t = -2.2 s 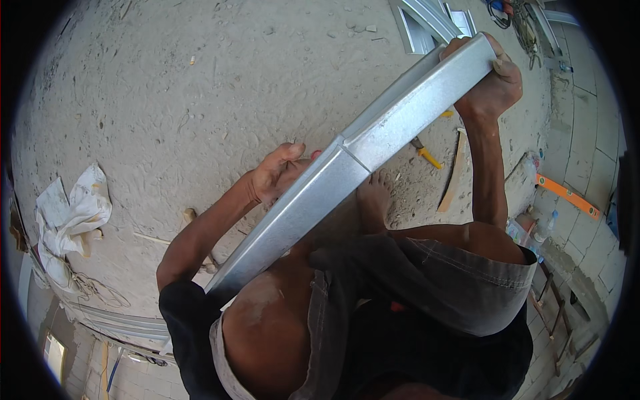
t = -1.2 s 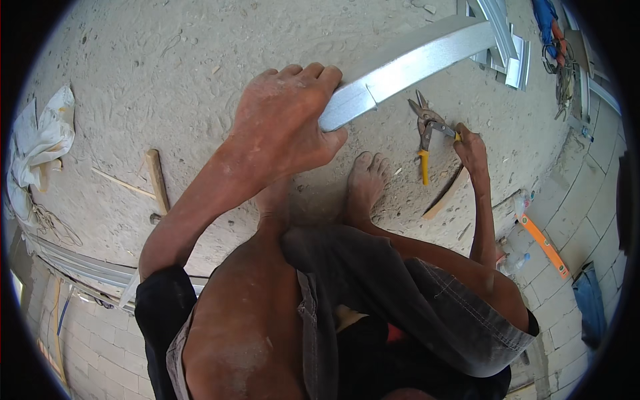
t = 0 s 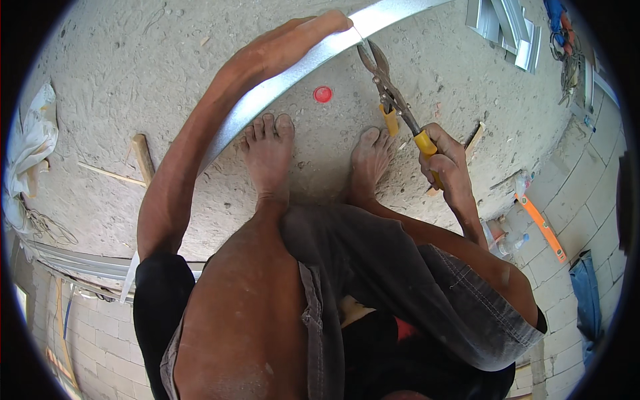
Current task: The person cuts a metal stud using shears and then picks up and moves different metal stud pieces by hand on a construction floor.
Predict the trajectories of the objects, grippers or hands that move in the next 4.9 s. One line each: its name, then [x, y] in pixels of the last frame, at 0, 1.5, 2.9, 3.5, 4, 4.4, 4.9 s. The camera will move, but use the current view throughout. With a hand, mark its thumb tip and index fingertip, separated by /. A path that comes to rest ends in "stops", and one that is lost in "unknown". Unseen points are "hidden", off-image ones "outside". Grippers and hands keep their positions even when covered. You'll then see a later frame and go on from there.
long metal stud: [300, 68] [335, 54] [346, 67] [345, 85] [349, 95] [346, 99] [333, 92]
yellow-handled metal shears: [394, 98] [390, 103] [400, 114] [422, 131] [425, 132] [423, 134] [417, 134]
left hand: [355, 34]/[327, 27] [336, 73]/[312, 36] [343, 92]/[329, 54] [349, 123]/[326, 74] [350, 126]/[327, 78] [344, 126]/[322, 78] [336, 122]/[332, 72]
right hand: [434, 159]/[421, 148] [399, 145]/[401, 129] [391, 145]/[394, 118] [397, 152]/[401, 118] [398, 153]/[406, 116] [395, 150]/[396, 127] [400, 157]/[404, 150]

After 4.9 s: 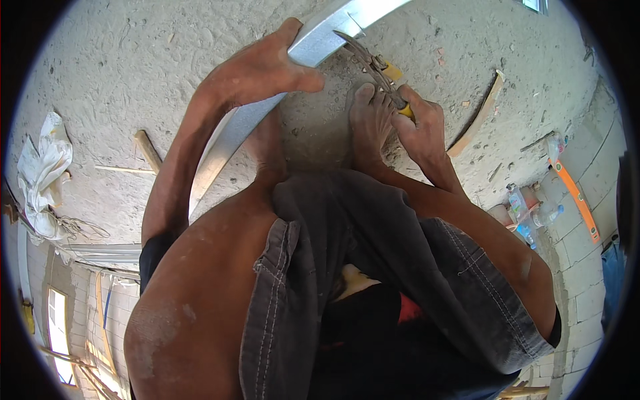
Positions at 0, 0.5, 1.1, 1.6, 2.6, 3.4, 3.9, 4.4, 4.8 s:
long metal stud: [305, 52] [292, 46] [328, 67] [346, 109] [326, 148] [324, 62] [294, 67] [266, 98] [127, 342]
yellow-handled metal shears: [378, 75] [395, 43] [492, 112] stops
left hand: [310, 82]/[304, 32] [315, 80]/[305, 18] [357, 96]/[313, 64] [417, 40]/[342, 75] [390, 28]/[334, 47] [341, 122]/[325, 28] [213, 129]/[273, 60] [123, 178]/[371, 86] [97, 218]/[356, 161]
right hand: [401, 113]/[404, 104] [434, 113]/[432, 108] [519, 44]/[503, 16] unknown

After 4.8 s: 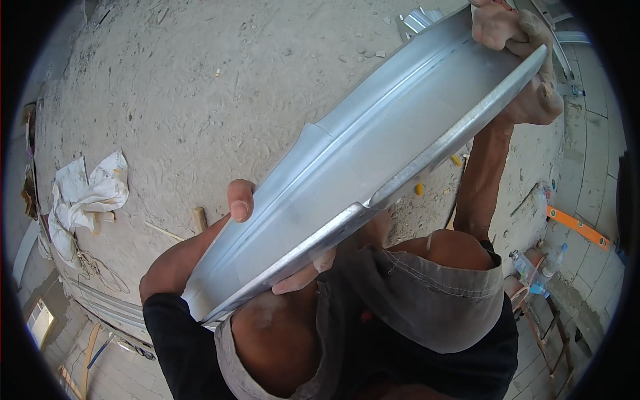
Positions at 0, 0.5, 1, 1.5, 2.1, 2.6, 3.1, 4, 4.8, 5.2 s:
long metal stud: [310, 190] [342, 191] [320, 207] [299, 219] [293, 159] [323, 175] [321, 198] [314, 218] [323, 207] [315, 200]
left hand: [240, 207]/[352, 190] [300, 177]/[312, 173] [284, 254]/[313, 177] [280, 252]/[317, 178] [307, 199]/[297, 125] [317, 247]/[285, 150] [335, 243]/[290, 158] [313, 266]/[267, 212] [313, 265]/[275, 211] [294, 270]/[258, 215]
right hand: [547, 83]/[523, 9] [551, 28]/[523, 15] [556, 71]/[526, 39] [540, 124]/[523, 92] [585, 205]/[586, 128] [443, 69]/[392, 76] [353, 156]/[329, 154] [332, 160]/[322, 162] [332, 152]/[329, 153] [381, 110]/[374, 108]

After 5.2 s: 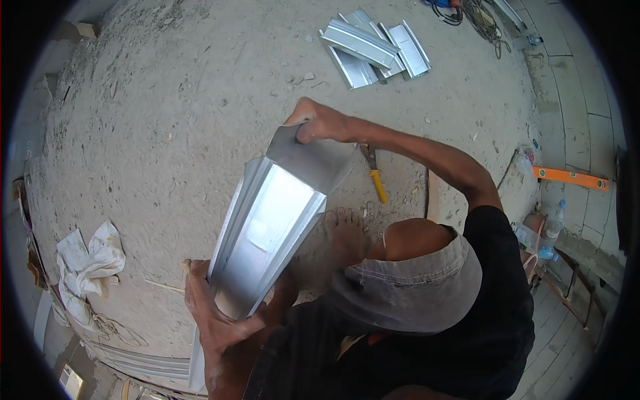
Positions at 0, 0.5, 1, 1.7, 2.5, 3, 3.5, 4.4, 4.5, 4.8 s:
long metal stud: [255, 245] [262, 239] [238, 239] [249, 230] [178, 196] [194, 221] [190, 235] stops
short metal stud piece: hidden hidden hidden hidden [335, 89] [307, 133] [247, 190] [261, 169] [255, 174] [262, 179]
short metal stud piece: [360, 44] [360, 44] [360, 44] [360, 44] [360, 44] [360, 44] [360, 44] [310, 128] [293, 166] [290, 174]
left hand: [258, 307]/[215, 267] [260, 291]/[222, 253] [254, 291]/[209, 251] [248, 281]/[215, 248] [199, 210]/[173, 192] [231, 193]/[202, 172] [258, 205]/[262, 181] [270, 181]/[280, 166] [267, 183]/[280, 169] [284, 189]/[290, 176]
right hand: [302, 139]/[299, 138] [321, 101]/[310, 102] [296, 136]/[302, 132] [297, 102]/[301, 97] [353, 87]/[351, 85] [323, 134]/[324, 128] [315, 118]/[317, 99] [342, 123]/[324, 124] [320, 162]/[297, 166] [316, 173]/[295, 172]

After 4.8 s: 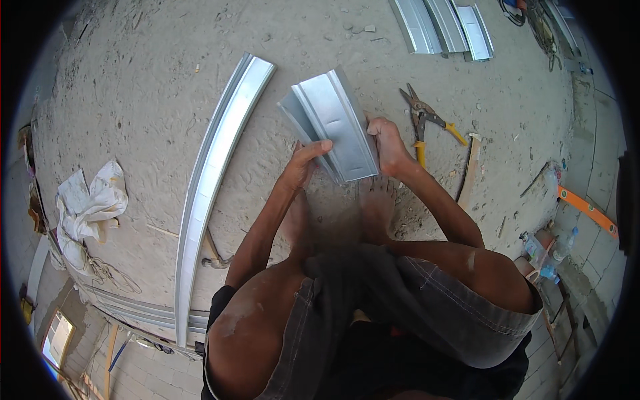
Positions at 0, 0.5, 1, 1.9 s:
short metal stud piece: [302, 125] [311, 125] [306, 144] [294, 156]
short metal stud piece: [337, 125] [331, 118] [321, 131] [310, 149]
left hand: [327, 140]/[332, 128] [336, 136]/[334, 124] [298, 139]/[320, 125] [287, 157]/[300, 145]
right hand: [365, 130]/[340, 124] [346, 144]/[346, 111] [374, 140]/[357, 115] [443, 23]/[449, 12]

